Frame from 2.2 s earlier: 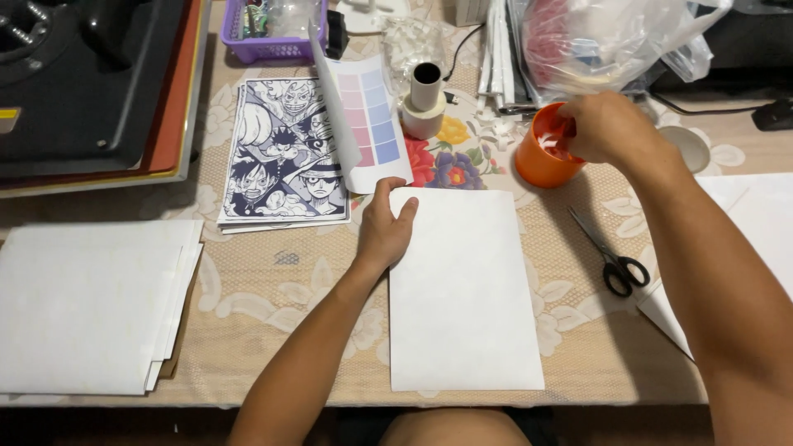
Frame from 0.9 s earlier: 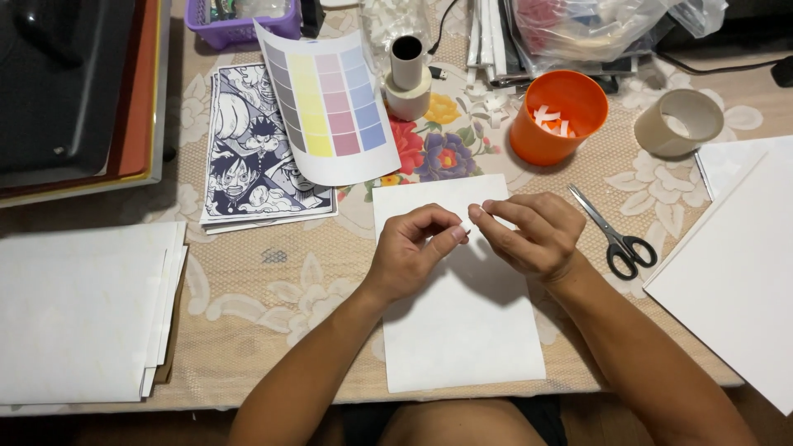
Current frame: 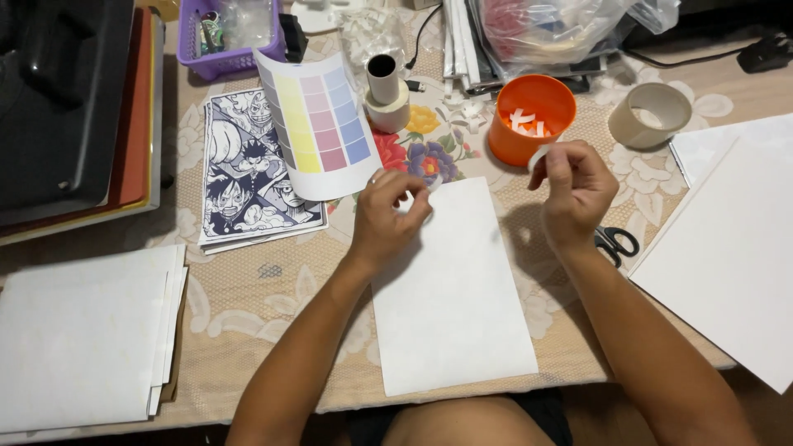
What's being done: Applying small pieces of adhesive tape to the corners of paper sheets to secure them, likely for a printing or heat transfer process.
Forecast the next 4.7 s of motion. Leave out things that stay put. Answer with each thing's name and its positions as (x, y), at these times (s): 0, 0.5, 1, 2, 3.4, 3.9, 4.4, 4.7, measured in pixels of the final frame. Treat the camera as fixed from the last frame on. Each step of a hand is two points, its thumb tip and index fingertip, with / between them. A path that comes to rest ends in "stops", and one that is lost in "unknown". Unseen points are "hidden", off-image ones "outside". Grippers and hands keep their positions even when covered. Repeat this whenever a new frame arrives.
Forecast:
white paper sheet: (451, 290) (451, 290) (450, 288) (453, 267) (436, 280) stops
small white tape strip: (538, 156) (507, 164) (503, 165) (515, 159) (394, 154) stops
left hand: (428, 192)/(428, 196) (439, 131)/(432, 138) (414, 245)/(402, 186) (380, 194)/(377, 164) (363, 187)/(355, 164) (366, 188)/(358, 165) stops
right hand: (551, 152)/(537, 165) (512, 155)/(486, 190) (505, 154)/(486, 176) (518, 150)/(495, 174) (397, 132)/(397, 135) (400, 149)/(396, 158) (399, 145)/(387, 151) (398, 141)/(385, 139)

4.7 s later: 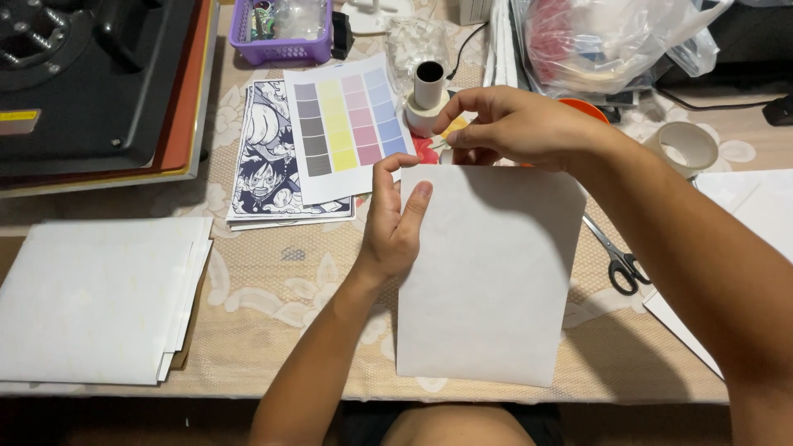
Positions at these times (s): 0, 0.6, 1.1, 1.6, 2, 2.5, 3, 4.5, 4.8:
white paper sheet: (484, 275) (484, 272) (483, 269) (465, 277) (462, 285) (460, 279) (459, 284) (474, 284) (474, 284)
small white tape strip: hidden hidden hidden hidden hidden (555, 135) (563, 123) (491, 237) (498, 222)
left hand: (421, 183)/(415, 159) (424, 185)/(416, 159) (419, 183)/(413, 158) (414, 180)/(396, 176) (401, 192)/(382, 184) (414, 186)/(398, 179) (414, 189)/(394, 176) (489, 239)/(486, 240) (480, 234)/(478, 239)
right hand: (451, 140)/(436, 138) (445, 170)/(428, 140) (443, 147)/(438, 122) (580, 132)/(568, 131) (560, 151)/(555, 144) (584, 125)/(564, 119) (569, 119)/(564, 114) (489, 237)/(490, 232) (515, 206)/(513, 208)

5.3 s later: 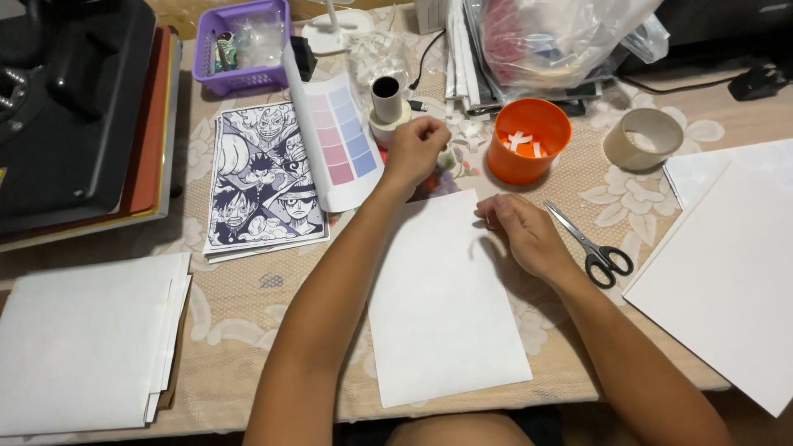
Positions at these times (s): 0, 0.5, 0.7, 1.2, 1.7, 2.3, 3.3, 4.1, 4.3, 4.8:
small white tape strip: (482, 211) (538, 173) (534, 174) (533, 182) (516, 194) (532, 194) (496, 137) (460, 171) stops
left hand: (444, 136)/(448, 137) (440, 182)/(436, 175) (437, 229)/(428, 193) (442, 238)/(427, 197) (443, 238)/(433, 193) (442, 207)/(442, 188) (455, 211)/(452, 190) (452, 209)/(449, 184) stops
right hand: (496, 197)/(476, 216) (536, 174)/(490, 195) (531, 176)/(488, 194) (532, 177)/(487, 200) (520, 184)/(478, 204) (536, 175)/(491, 198) (504, 130)/(502, 127) (468, 166)/(462, 164) stops

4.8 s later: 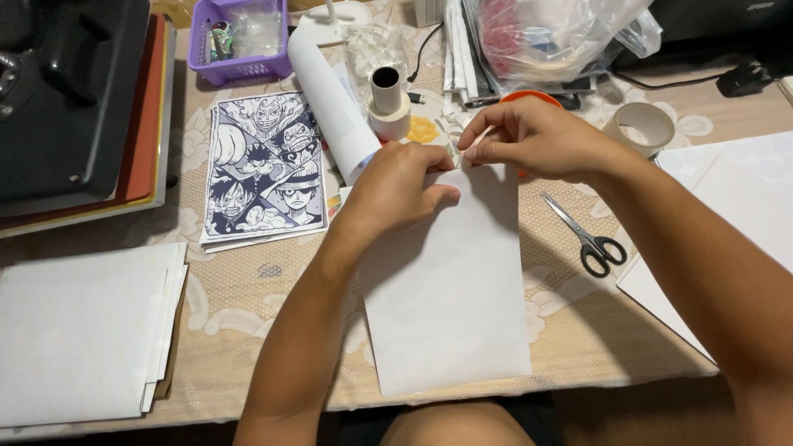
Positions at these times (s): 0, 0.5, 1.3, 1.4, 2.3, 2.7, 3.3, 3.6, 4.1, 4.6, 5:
white paper sheet: (442, 280) (441, 280) (445, 272) (447, 269) (442, 257) (437, 242) (441, 203) (446, 244) (460, 298) (443, 289) (442, 286)
left hand: (454, 197)/(451, 173) (455, 198)/(451, 174) (429, 201)/(421, 174) (404, 198)/(405, 176) (386, 170)/(385, 163) (372, 161)/(370, 156) (315, 205)/(310, 192) (336, 319)/(351, 269) (366, 304)/(392, 266) (392, 217)/(385, 202) (388, 216)/(380, 202)
right hand: (468, 157)/(460, 155) (463, 174)/(449, 146) (476, 182)/(460, 147) (478, 179)/(464, 145) (494, 188)/(486, 168) (512, 301)/(505, 268) (523, 253)/(531, 220) (544, 219)/(532, 184) (464, 204)/(438, 190) (503, 137)/(493, 118) (516, 142)/(506, 132)

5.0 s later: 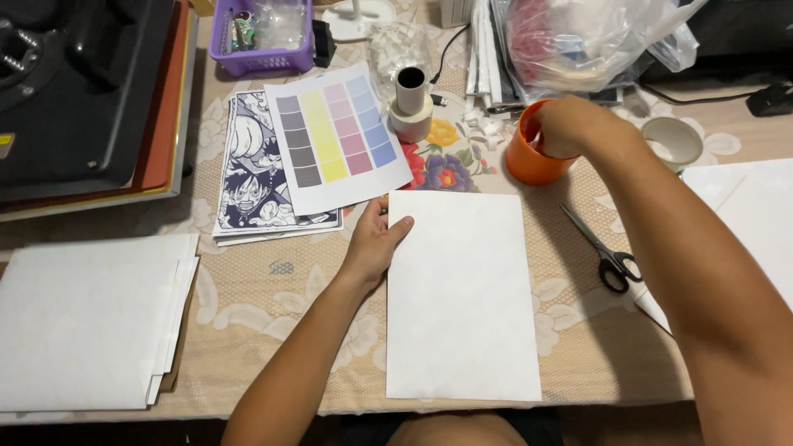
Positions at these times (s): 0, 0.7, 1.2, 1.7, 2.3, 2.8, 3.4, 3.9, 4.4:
small white tape strip: hidden (543, 128) (561, 125) (509, 173) (500, 203) (504, 206) (500, 204) (524, 194) (542, 187)
left hand: (409, 220)/(401, 205) (403, 217)/(392, 205) (404, 219)/(388, 203) (473, 216)/(470, 195) (497, 210)/(496, 208) (501, 210)/(503, 209) (501, 208)/(503, 210) (487, 207)/(492, 209) (466, 124)/(470, 126)
right hand: (540, 150)/(529, 140) (544, 133)/(553, 138) (547, 141)/(560, 117) (523, 168)/(524, 152) (505, 206)/(512, 191) (507, 210)/(505, 198) (505, 205)/(499, 197) (550, 183)/(538, 180) (549, 188)/(523, 204)

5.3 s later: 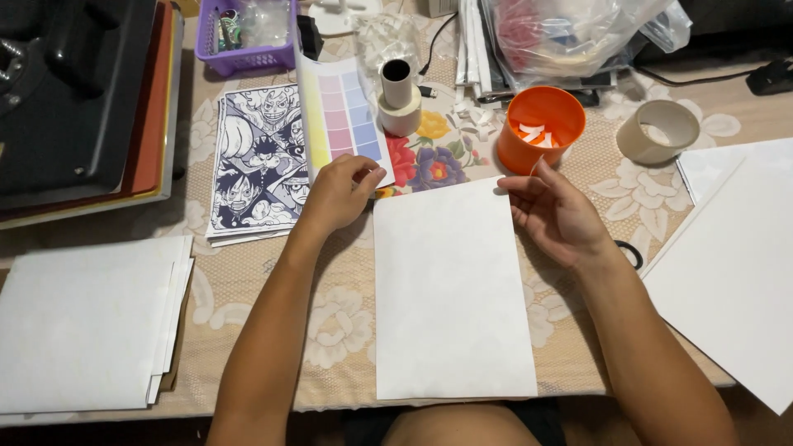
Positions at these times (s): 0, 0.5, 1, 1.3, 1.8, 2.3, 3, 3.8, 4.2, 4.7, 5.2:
small white tape strip: (538, 164) (544, 171) (546, 164) (491, 157) (402, 165) (408, 168) (409, 172) (409, 181) (407, 186) (407, 188) hidden
left hand: (381, 173)/(378, 169) (402, 207)/(400, 177) (401, 196)/(397, 187) (405, 195)/(401, 191) (399, 196)/(396, 195) (402, 194)/(397, 195) (401, 193)/(397, 197) (397, 194)/(393, 198) (397, 193)/(394, 198) (403, 197)/(399, 200) (408, 199)/(403, 201)
right hand: (547, 161)/(502, 181) (549, 171)/(511, 189) (548, 164)/(518, 185) (500, 148)/(495, 137) (405, 156)/(400, 153) (414, 161)/(410, 166) (412, 161)/(411, 171) (405, 179)/(392, 164) (410, 191)/(391, 165) (410, 190)/(396, 169) (411, 204)/(396, 175)

